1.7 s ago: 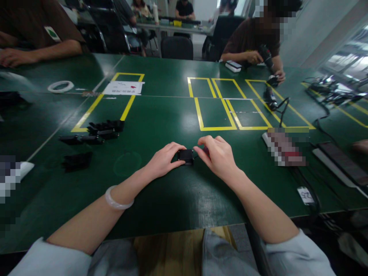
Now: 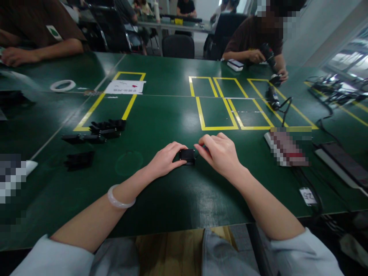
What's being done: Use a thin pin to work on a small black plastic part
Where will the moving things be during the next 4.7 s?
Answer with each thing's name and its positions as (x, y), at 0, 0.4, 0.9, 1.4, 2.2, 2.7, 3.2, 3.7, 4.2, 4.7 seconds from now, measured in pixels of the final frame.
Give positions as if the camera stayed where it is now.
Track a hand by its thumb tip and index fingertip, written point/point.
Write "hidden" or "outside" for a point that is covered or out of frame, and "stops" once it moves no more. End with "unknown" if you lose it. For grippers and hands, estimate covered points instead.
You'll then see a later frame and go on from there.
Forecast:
thin pin tool: (200, 154) (192, 144) (190, 147) (190, 147) (193, 148) (193, 148) (194, 149) stops
right hand: (197, 145)/(201, 147) (193, 142)/(195, 142) (192, 147)/(193, 146) (191, 145)/(194, 146) (195, 145)/(195, 145) stops

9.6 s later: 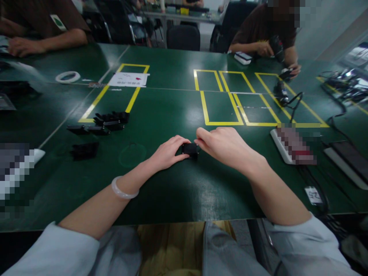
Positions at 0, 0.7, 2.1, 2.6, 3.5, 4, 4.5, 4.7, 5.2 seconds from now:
right hand: (198, 140)/(201, 140) (204, 142)/(202, 141) stops

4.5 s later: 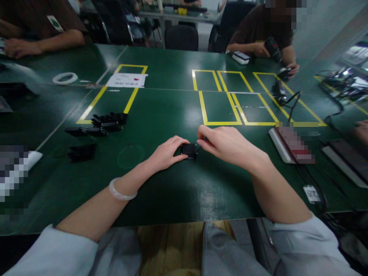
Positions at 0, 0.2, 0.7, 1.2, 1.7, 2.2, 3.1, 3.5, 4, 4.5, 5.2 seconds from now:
stack of black plastic pieces: (82, 152) (82, 152) (82, 152) (82, 152) (82, 152) (82, 152) (82, 152) (82, 152) (88, 149) (64, 147) (59, 142)
left hand: (187, 156)/(190, 145) (187, 156)/(190, 145) (187, 156)/(190, 146) (187, 156)/(190, 146) (187, 156)/(190, 146) (187, 156)/(190, 145) (186, 157)/(190, 144) (182, 157)/(185, 140) (106, 149)/(94, 137) (79, 147)/(63, 139) (75, 144)/(50, 128)

